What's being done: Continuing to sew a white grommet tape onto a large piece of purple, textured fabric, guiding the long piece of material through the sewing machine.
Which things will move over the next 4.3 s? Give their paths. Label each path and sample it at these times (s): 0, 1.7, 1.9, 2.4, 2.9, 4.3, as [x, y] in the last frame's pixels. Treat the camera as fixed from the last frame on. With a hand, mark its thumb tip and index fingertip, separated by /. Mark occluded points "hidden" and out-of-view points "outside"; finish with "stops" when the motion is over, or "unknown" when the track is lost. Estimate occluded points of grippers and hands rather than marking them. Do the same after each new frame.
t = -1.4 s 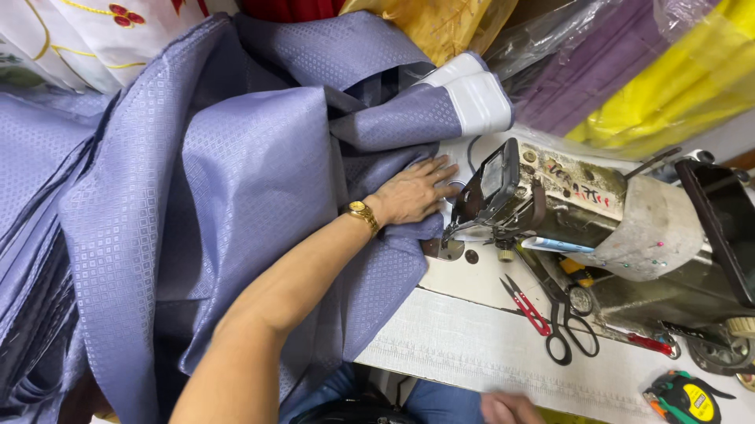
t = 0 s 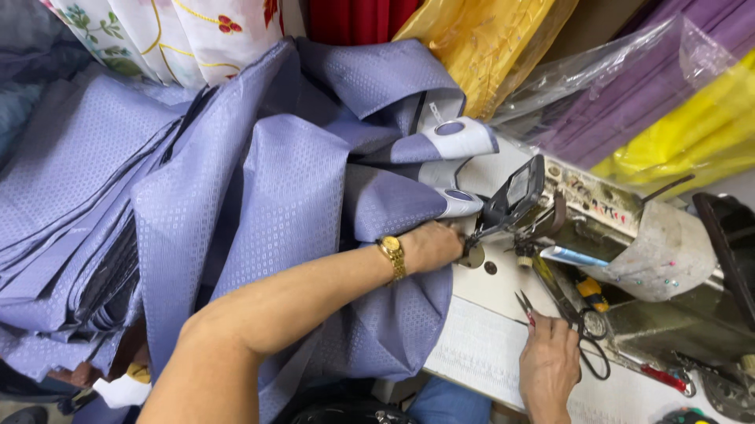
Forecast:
purple curtain with white grommet tape: [301, 218] [321, 223] [280, 203] [282, 199] [291, 206] [284, 218]
red thread snips: [528, 312] [535, 287] stops
left hand: [449, 253]/[437, 247] [378, 242]/[380, 208] [273, 264]/[273, 212] [511, 310]/[517, 309] [467, 283]/[476, 287] [464, 282]/[469, 284]
right hand: [532, 331]/[537, 314] [555, 417]/[548, 414] [489, 328]/[491, 321] [452, 291]/[476, 278] [466, 325]/[477, 320] [460, 328]/[474, 320]

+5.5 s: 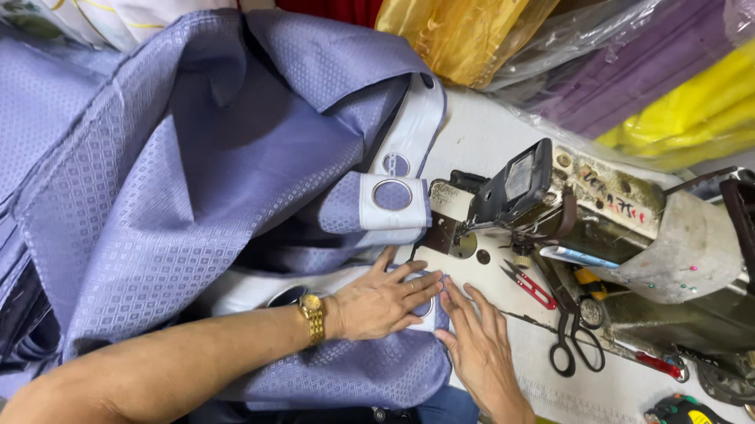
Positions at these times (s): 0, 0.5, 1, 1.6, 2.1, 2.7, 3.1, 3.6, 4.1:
purple curtain with white grommet tape: [254, 218] [265, 199] [268, 199] [270, 202] [251, 213] [248, 211] [253, 208] [247, 197] [249, 206]
left hand: [421, 321]/[441, 286] [431, 290]/[455, 259] [438, 226]/[456, 226] [446, 222]/[453, 217] [424, 249]/[439, 243] [494, 250]/[477, 205] [431, 262]/[436, 280] [520, 346]/[549, 354] [487, 265]/[486, 269]
right hand: [433, 332]/[443, 294] [441, 305]/[455, 270] [442, 295]/[455, 262] [441, 295]/[455, 262] [441, 284]/[455, 252] [458, 306]/[454, 277] [470, 280]/[482, 251] [513, 346]/[501, 361] [517, 292]/[509, 281]

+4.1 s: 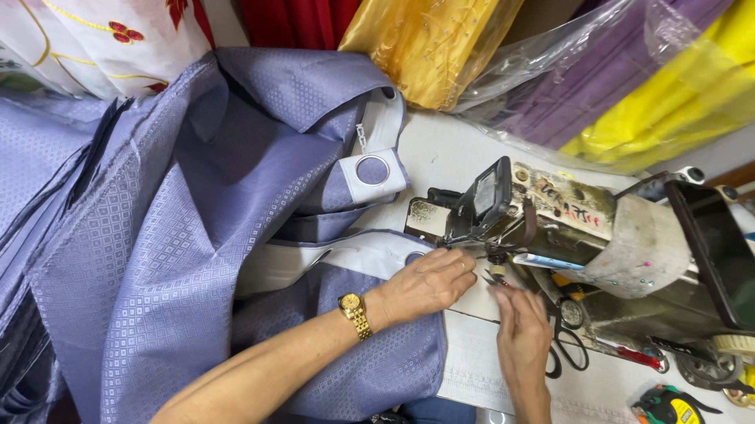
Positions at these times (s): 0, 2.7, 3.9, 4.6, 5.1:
purple curtain with white grommet tape: [236, 236] [260, 235] [270, 229] stops
left hand: [467, 273]/[467, 278] [436, 254]/[432, 256] stops

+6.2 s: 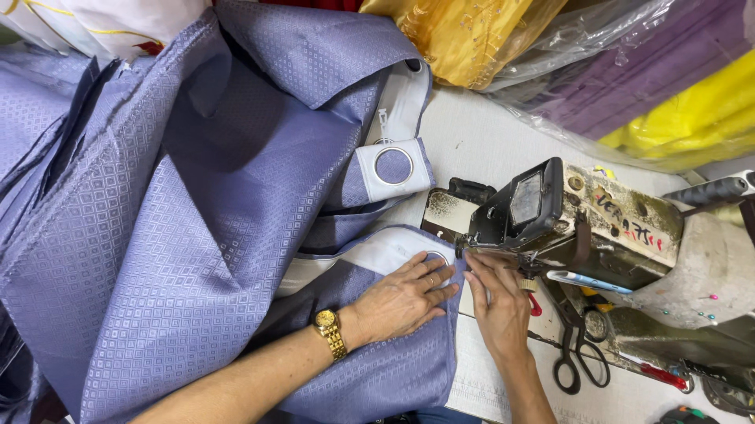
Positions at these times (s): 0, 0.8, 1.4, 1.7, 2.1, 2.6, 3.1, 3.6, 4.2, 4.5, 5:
purple curtain with white grommet tape: [254, 218] [254, 214] [254, 223] [250, 233] [252, 249] [260, 265] [254, 282] [258, 294] [264, 280] [259, 258] [257, 240]
left hand: [444, 314]/[457, 289] [446, 315]/[459, 288] [447, 301]/[458, 281] [448, 293]/[460, 279] [414, 324]/[428, 287] [399, 352]/[406, 325] outside outside outside outside [445, 311]/[453, 287]
right hand: [468, 276]/[468, 255] [463, 281]/[468, 253] [464, 274]/[469, 251] [462, 333]/[469, 324] outside/[412, 393] outside [449, 366]/[437, 355] [442, 360]/[430, 351] [431, 351]/[423, 339] [450, 366]/[436, 340] [444, 375]/[427, 356]

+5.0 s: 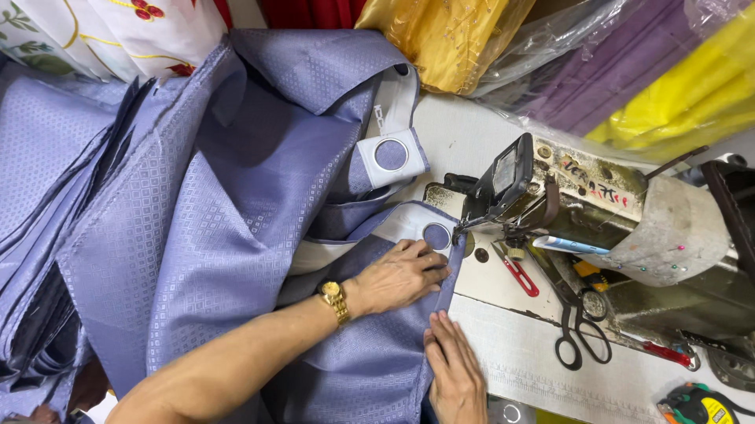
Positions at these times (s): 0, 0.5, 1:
left hand: [441, 292]/[448, 271] [433, 275]/[452, 262] [433, 245]/[448, 236]
right hand: [442, 348]/[425, 331] [438, 344]/[428, 333] [460, 317]/[437, 301]

